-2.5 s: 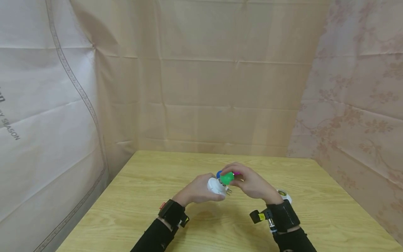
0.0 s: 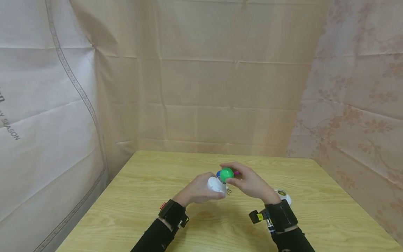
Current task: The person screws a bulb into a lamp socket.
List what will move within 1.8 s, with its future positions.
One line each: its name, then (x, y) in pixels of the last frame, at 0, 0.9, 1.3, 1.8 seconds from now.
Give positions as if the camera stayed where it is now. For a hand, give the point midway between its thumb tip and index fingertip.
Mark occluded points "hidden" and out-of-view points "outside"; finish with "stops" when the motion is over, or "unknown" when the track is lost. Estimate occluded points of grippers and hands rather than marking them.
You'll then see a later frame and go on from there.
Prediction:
green light bulb: (226, 176) (224, 169) (224, 171) (217, 176)
right hand: (224, 173) (222, 181) (222, 184) (216, 189)

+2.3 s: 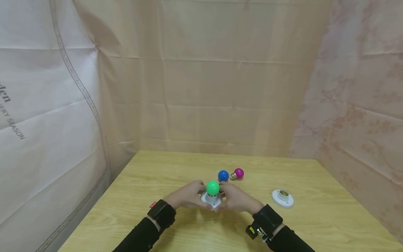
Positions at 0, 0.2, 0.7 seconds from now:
green light bulb: (213, 188) (211, 191) (209, 198)
white lamp socket: (212, 200) (211, 202) (209, 208)
left hand: (211, 202) (210, 205) (207, 212)
right hand: (213, 200) (212, 203) (212, 210)

